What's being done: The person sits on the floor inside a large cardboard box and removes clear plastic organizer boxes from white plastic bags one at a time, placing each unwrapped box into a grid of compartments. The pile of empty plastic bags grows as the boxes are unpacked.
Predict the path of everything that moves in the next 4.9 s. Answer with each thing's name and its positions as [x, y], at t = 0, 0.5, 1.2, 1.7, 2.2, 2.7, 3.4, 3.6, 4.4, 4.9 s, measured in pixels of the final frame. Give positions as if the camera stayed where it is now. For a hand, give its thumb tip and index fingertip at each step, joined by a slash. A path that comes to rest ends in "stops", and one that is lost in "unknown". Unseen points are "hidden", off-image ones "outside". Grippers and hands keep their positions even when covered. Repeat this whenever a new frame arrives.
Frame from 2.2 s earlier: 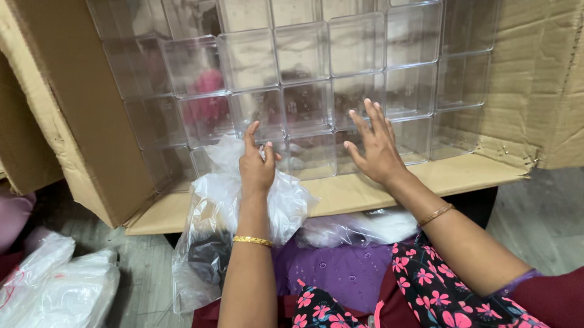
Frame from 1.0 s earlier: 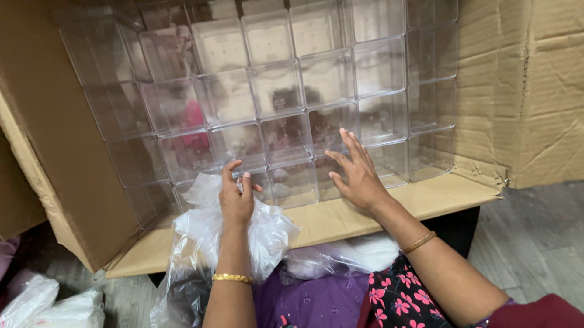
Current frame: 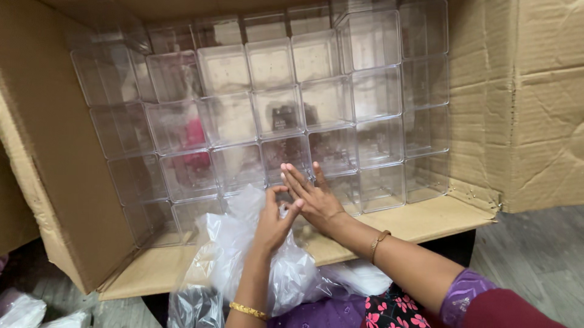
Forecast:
bundle of translucent plastic bags: [251, 260] [256, 257] [258, 254] [257, 255] [252, 253] [254, 232] [274, 215] [284, 210] [288, 169] [291, 172]
left hand: [299, 203]/[284, 189] [321, 209]/[286, 172] [302, 202]/[291, 179] [301, 200]/[292, 180] [297, 200]/[289, 182] [261, 154]/[255, 142] [280, 150]/[272, 154] [286, 139]/[286, 144] [297, 109]/[306, 84] [293, 94]/[302, 97]
right hand: [290, 204]/[285, 174] [303, 201]/[283, 174] [305, 199]/[294, 171] [308, 200]/[295, 173] [311, 199]/[295, 173] [298, 160]/[288, 153] [307, 159]/[303, 160] [315, 135]/[307, 133] [359, 99]/[344, 71] [363, 91]/[350, 90]

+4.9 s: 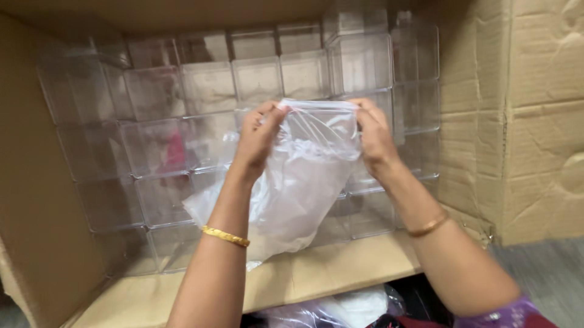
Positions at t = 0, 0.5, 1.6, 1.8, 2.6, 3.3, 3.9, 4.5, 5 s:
bundle of translucent plastic bags: [278, 191] [257, 202] [229, 221] [240, 214] [263, 207] [263, 206] [249, 222] [197, 206] [216, 205]
clear plastic box: [318, 132] [293, 156] [316, 226] stops
clear plastic box: [258, 128] [258, 128] [258, 128] [258, 128] [258, 128] [266, 131] [241, 163] [268, 240] [259, 237]
left hand: [282, 111]/[291, 114] [259, 124]/[263, 129] [213, 106]/[228, 119] [213, 105]/[226, 120] [230, 138]/[242, 148] [245, 138]/[246, 127] [208, 144]/[208, 138] [190, 135]/[201, 131] [192, 120]/[211, 123]
right hand: [353, 110]/[340, 109] [318, 115]/[301, 125] [248, 141]/[246, 117] [245, 153]/[248, 143] [287, 137]/[285, 157] [311, 136]/[294, 121] [272, 138]/[271, 136] [263, 252]/[260, 246] [231, 154]/[233, 152]

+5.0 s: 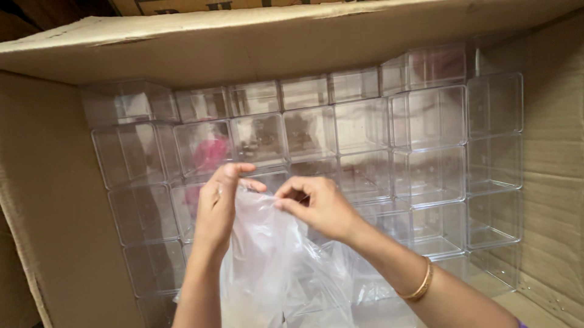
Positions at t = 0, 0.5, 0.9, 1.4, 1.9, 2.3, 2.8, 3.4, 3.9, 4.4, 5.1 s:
bundle of translucent plastic bags: [260, 260] [266, 269] [266, 270] [269, 277] [249, 258] [272, 264] [263, 247] [274, 244] [289, 247] [295, 239] [366, 188]
clear plastic box: [260, 187] [260, 187] [260, 187] [260, 187] [260, 190] [279, 192] [320, 182] [384, 308] [443, 303] [444, 294] [444, 294]
left hand: [236, 169]/[253, 168] [244, 197]/[250, 205] [242, 203]/[246, 189] [235, 208]/[244, 219] [229, 187]/[222, 176] [246, 178]/[243, 169] [289, 158]/[291, 156] [362, 164]/[349, 173] [328, 157]/[339, 165] [354, 174]/[355, 176] [385, 116]/[377, 128]
right hand: [275, 204]/[275, 200] [288, 192]/[284, 201] [294, 200]/[287, 196] [296, 192]/[298, 212] [295, 171]/[289, 167] [323, 181]/[305, 156] [353, 150]/[346, 144] [393, 261]/[354, 259] [444, 286]/[427, 281] [375, 190]/[369, 182] [549, 122]/[530, 137]

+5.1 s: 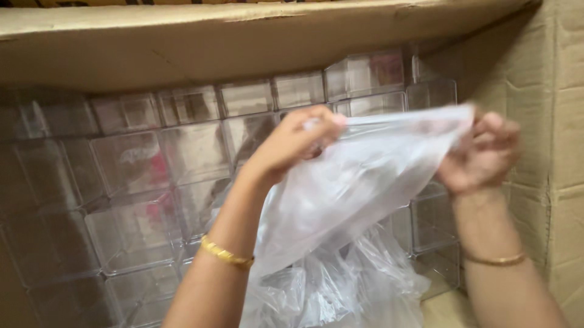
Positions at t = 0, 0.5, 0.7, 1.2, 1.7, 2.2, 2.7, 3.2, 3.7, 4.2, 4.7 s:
bundle of translucent plastic bags: [319, 196] [301, 195] [305, 202] [282, 228] [298, 230] [306, 220] [296, 219] [299, 229] [332, 191] [329, 196] [291, 223]
clear plastic box: [376, 109] [384, 95] [400, 114] [377, 173] [398, 318] [400, 313] stops
clear plastic box: [382, 178] [382, 178] [382, 178] [382, 178] [382, 178] [382, 178] [382, 178] [382, 178] [382, 178] [396, 138] [376, 179]
left hand: [334, 122]/[329, 133] [356, 102]/[345, 102] [359, 99]/[356, 80] [333, 128]/[334, 140] [376, 185]/[383, 155] [354, 143]/[365, 137] [348, 163]/[359, 142] [358, 169]/[357, 175] [347, 112]/[341, 122] [345, 112]/[353, 105] [336, 144]/[335, 151]
right hand: [480, 127]/[465, 140] [438, 89]/[434, 79] [452, 112]/[447, 98] [397, 136]/[395, 129] [396, 313]/[369, 296] [371, 188]/[366, 159] [376, 171]/[368, 158] [432, 132]/[417, 130] [440, 98]/[433, 91] [442, 109]/[437, 98] [406, 155]/[389, 152]

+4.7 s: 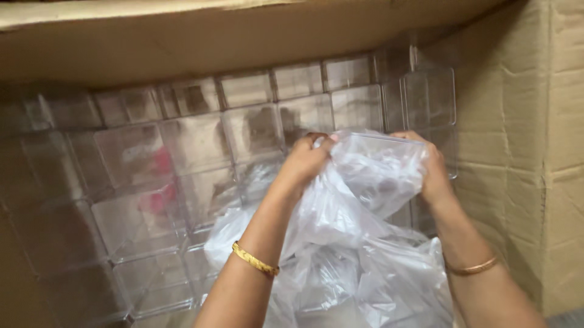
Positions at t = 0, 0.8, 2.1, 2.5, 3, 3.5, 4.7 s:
bundle of translucent plastic bags: [292, 214] [230, 258] [255, 222] [245, 212] [246, 208] [252, 224] [132, 288]
clear plastic box: [376, 169] [319, 324] [338, 298] [338, 298] [338, 298] [338, 298] hidden
clear plastic box: [253, 132] [253, 132] [253, 132] [253, 132] [256, 130] [268, 155] outside
left hand: [336, 136]/[335, 143] [298, 191]/[306, 180] [282, 147]/[289, 148] [244, 128]/[238, 124] [223, 136]/[228, 111] [235, 138]/[240, 134] [209, 216]/[219, 183]
right hand: [405, 145]/[388, 143] outside/[306, 318] [319, 135]/[310, 133] [333, 110]/[331, 109] [297, 126]/[286, 104] [307, 128]/[300, 126] outside

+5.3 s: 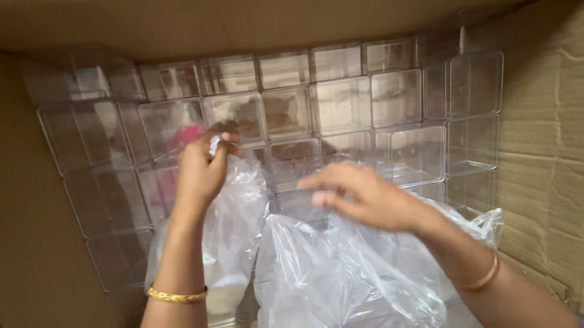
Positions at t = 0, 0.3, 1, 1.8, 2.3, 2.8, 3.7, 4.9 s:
bundle of translucent plastic bags: [214, 232] [205, 233] [211, 239] [214, 239] [215, 241] [215, 241] [269, 214] [263, 207]
left hand: [228, 134]/[235, 141] [268, 151]/[271, 148] [256, 164]/[267, 165] [250, 156]/[266, 165] [250, 154]/[266, 164] [239, 152]/[261, 162] [262, 163]/[271, 173] [262, 144]/[270, 141]
right hand: [315, 203]/[300, 188] [300, 166]/[295, 137] [299, 173]/[294, 141] [301, 174]/[295, 140] [301, 173]/[295, 140] [301, 173]/[296, 140] [309, 144]/[299, 150] [315, 139]/[308, 135]

